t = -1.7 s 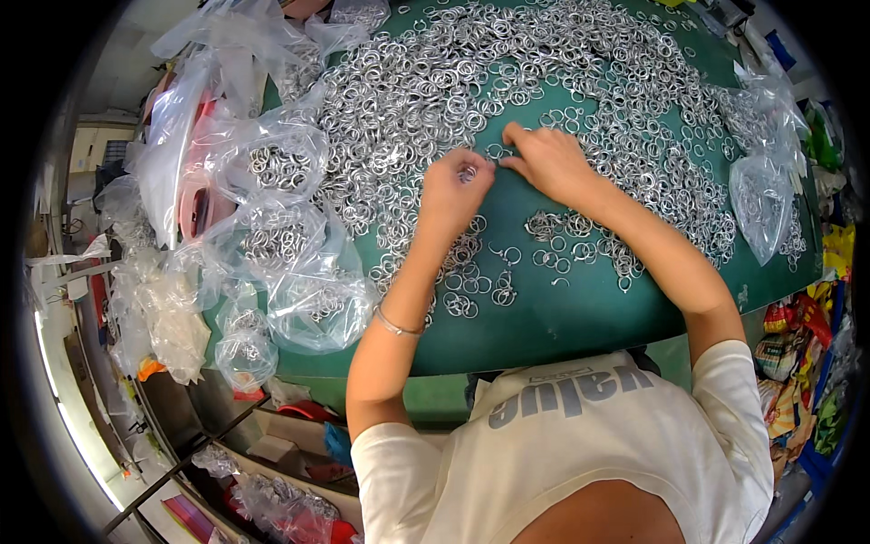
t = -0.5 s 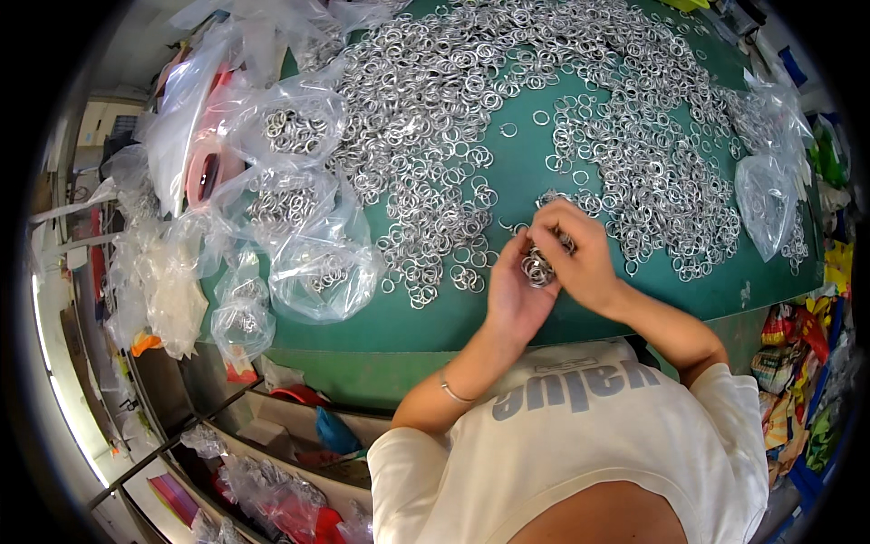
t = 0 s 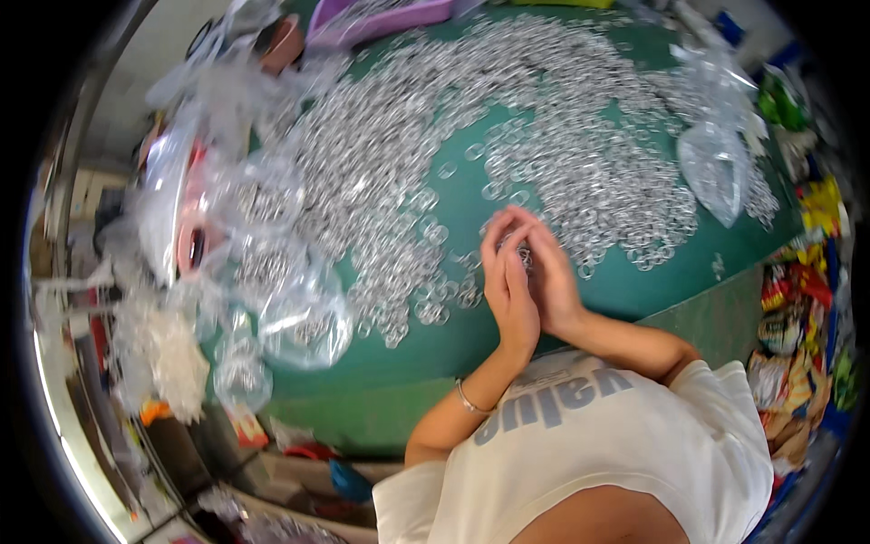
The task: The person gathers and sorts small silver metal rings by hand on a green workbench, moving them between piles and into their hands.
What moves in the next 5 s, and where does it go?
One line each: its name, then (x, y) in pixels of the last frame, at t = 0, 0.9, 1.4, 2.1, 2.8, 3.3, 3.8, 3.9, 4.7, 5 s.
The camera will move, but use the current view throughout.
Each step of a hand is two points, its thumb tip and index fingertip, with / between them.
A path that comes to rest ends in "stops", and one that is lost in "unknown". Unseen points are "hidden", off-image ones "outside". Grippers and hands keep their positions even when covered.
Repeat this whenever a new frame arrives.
clear plastic bag of rings: (711, 87) (708, 86) (709, 80) (688, 95) (701, 95) stops
handful of silver rings: (523, 258) (724, 91) hidden hidden hidden hidden hidden hidden hidden hidden
left hand: (510, 252)/(512, 223) (396, 309)/(401, 296) (631, 134)/(654, 115) (659, 85)/(659, 78) (548, 235)/(550, 199) (463, 217)/(475, 183) (524, 238)/(533, 224) (508, 226)/(520, 212) (541, 203)/(542, 191) (536, 200)/(531, 182)
right hand: (533, 231)/(511, 215) (715, 66)/(703, 70) (682, 108)/(685, 82) (704, 131)/(707, 127) (557, 275)/(569, 223) (626, 261)/(624, 247) (661, 225)/(663, 215) (670, 221)/(669, 206) (617, 220)/(609, 209) (591, 215)/(591, 219)

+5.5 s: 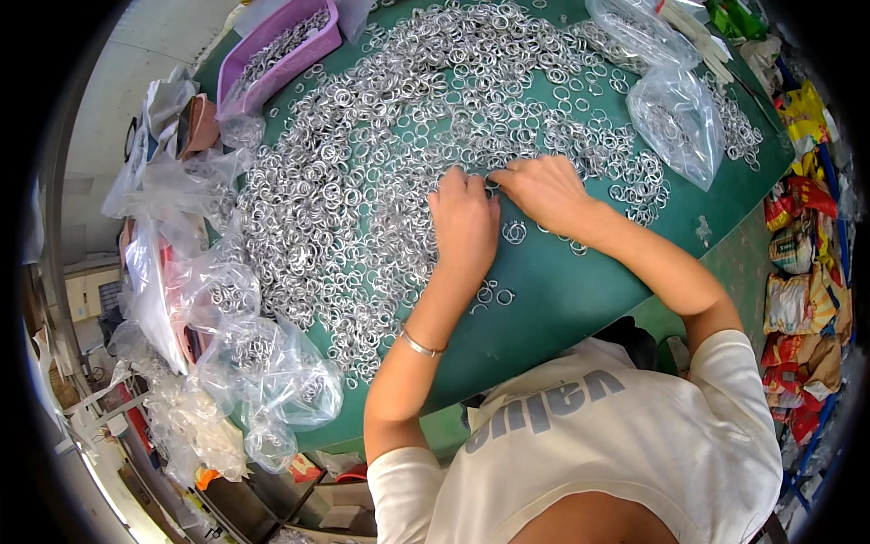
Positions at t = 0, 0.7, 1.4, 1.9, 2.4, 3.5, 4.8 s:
handful of silver rings: hidden hidden (450, 210) (448, 228) (459, 234) hidden hidden
left hand: (494, 199)/(484, 185) (474, 187)/(463, 180) (434, 207)/(445, 196) (441, 218)/(447, 215) (479, 220)/(478, 199) (479, 232)/(493, 224) (503, 309)/(503, 307)
right hand: (510, 189)/(506, 182) (490, 188)/(489, 180) (467, 209)/(471, 205) (491, 207)/(498, 207) (502, 210)/(507, 223) (501, 249)/(502, 226) (521, 307)/(528, 296)

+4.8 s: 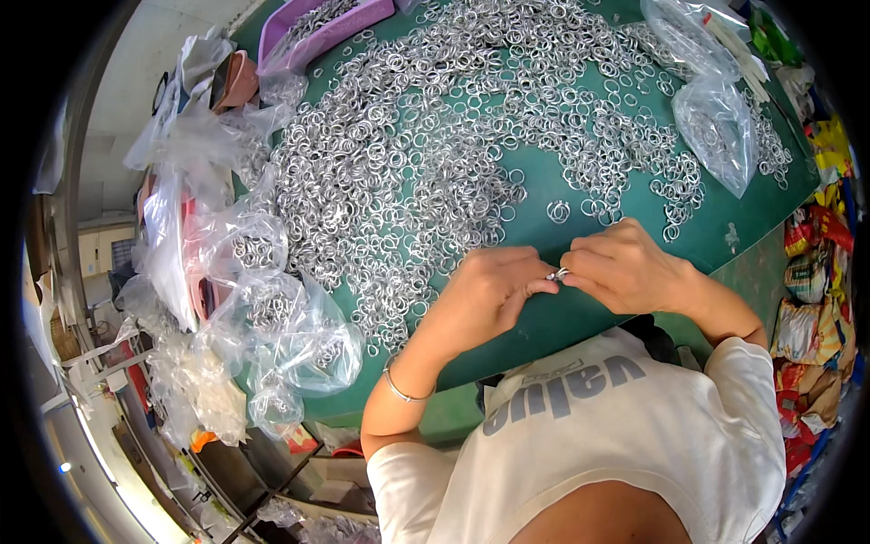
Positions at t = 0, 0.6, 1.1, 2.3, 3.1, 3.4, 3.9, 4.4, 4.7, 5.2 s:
handful of silver rings: hidden hidden hidden hidden (481, 195) (498, 229) (530, 270) (558, 293) (571, 283) (563, 193)
left hand: (546, 283)/(546, 281) (498, 258)/(500, 250) (494, 222)/(495, 206) (505, 159)/(501, 146) (469, 160)/(490, 178) (499, 195)/(513, 188) (544, 234)/(556, 229) (557, 264)/(577, 263) (563, 242)/(593, 239) (585, 180)/(580, 184)
right hand: (565, 282)/(574, 271) (597, 175)/(588, 195) (544, 187)/(545, 185) (591, 172)/(595, 166) (537, 157)/(543, 152) (584, 127)/(569, 140) (582, 203)/(590, 194) (626, 190)/(621, 220) (559, 305)/(563, 299) (607, 186)/(614, 177)

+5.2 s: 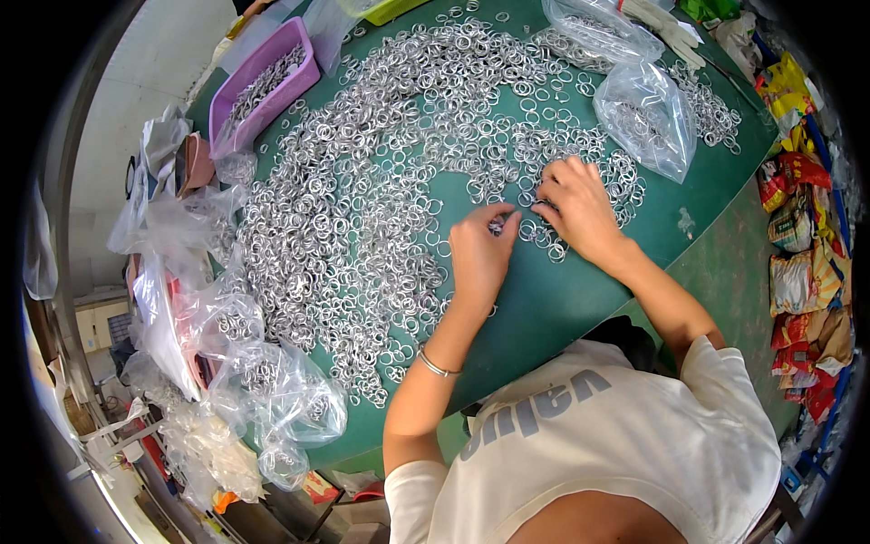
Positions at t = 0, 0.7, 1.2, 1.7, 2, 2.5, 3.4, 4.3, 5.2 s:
handful of silver rings: (496, 226) (545, 223) (609, 34) hidden hidden hidden hidden hidden hidden
left hand: (515, 208)/(513, 212) (525, 197)/(551, 185) (511, 189)/(482, 145) (499, 202)/(501, 176) (452, 234)/(459, 213) (478, 222)/(483, 192) (481, 159)/(480, 161) (482, 185)/(463, 171) (480, 163)/(470, 160)
right hand: (540, 208)/(545, 197) (574, 173)/(544, 168) (607, 12)/(589, 17) (534, 194)/(532, 161) (568, 249)/(567, 234) (578, 177)/(578, 161) (534, 156)/(542, 169) (513, 123)/(525, 139) (526, 77)/(526, 93)

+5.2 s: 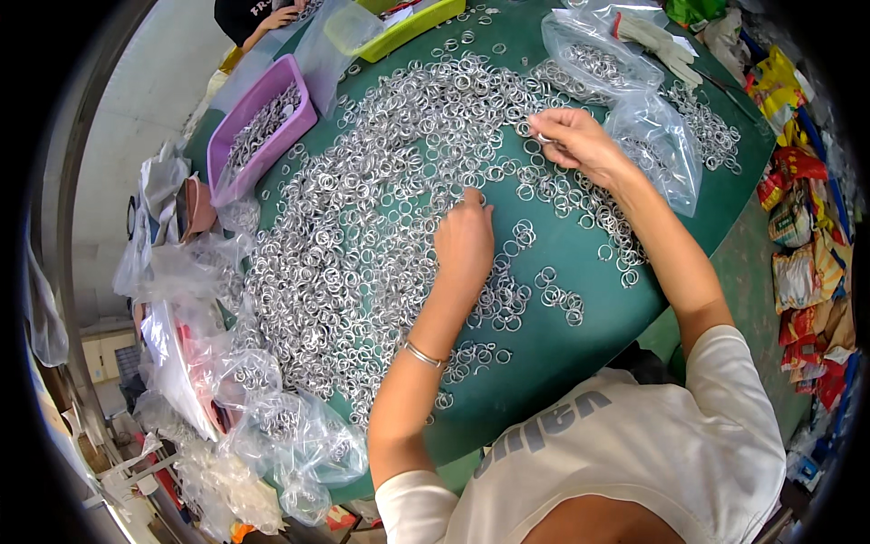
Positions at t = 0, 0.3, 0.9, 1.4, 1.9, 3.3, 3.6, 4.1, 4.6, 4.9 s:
handful of silver rings: hidden hidden (490, 244) (490, 245) hidden (471, 252) (465, 257) (467, 273) (458, 276) (494, 286)
left hand: (485, 207)/(475, 205) (493, 204)/(493, 214) (492, 208)/(503, 202) (493, 211)/(505, 200) (483, 185)/(480, 175) (478, 231)/(486, 222) (496, 243)/(493, 230) (486, 256)/(485, 247) (477, 262)/(476, 248) (494, 255)/(520, 255)
right hand: (528, 119)/(529, 134) (537, 143)/(544, 140) (576, 104)/(566, 111) (544, 140)/(543, 146) (547, 163)/(557, 145) (500, 222)/(499, 230) (507, 225)/(508, 235) (535, 233)/(534, 229) (573, 155)/(578, 168) (563, 170)/(562, 185)

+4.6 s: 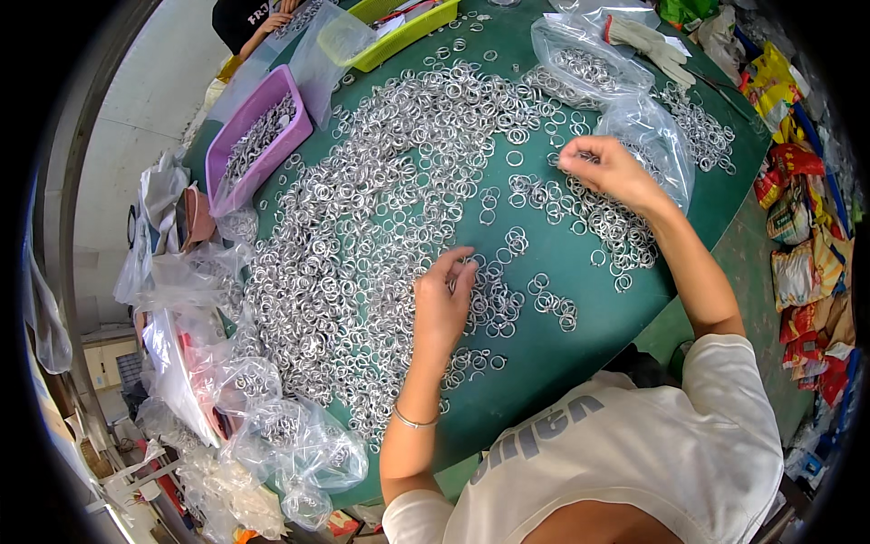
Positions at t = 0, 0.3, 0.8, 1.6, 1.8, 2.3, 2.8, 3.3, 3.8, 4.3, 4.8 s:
handful of silver rings: (454, 282) (489, 292) (516, 312) (496, 328) (494, 330) (499, 318) (476, 321) (481, 324) (479, 328) (486, 330) (474, 316)
left hand: (472, 268)/(472, 254) (488, 260)/(515, 260) (501, 272)/(521, 269) (483, 299)/(502, 292) (483, 302)/(498, 284) (488, 285)/(500, 269) (468, 285)/(481, 281) (465, 288)/(481, 294) (458, 294)/(476, 305) (467, 300)/(483, 299) (451, 292)/(469, 277)
right hand: (566, 160)/(572, 172) (556, 175)/(555, 191) (521, 300)/(514, 288) (498, 223)/(495, 223) (503, 223)/(492, 224) (511, 262)/(503, 266) (483, 217)/(483, 212) (461, 240)/(458, 229) (510, 224)/(508, 213) (449, 242)/(440, 230) (452, 252)/(447, 242)

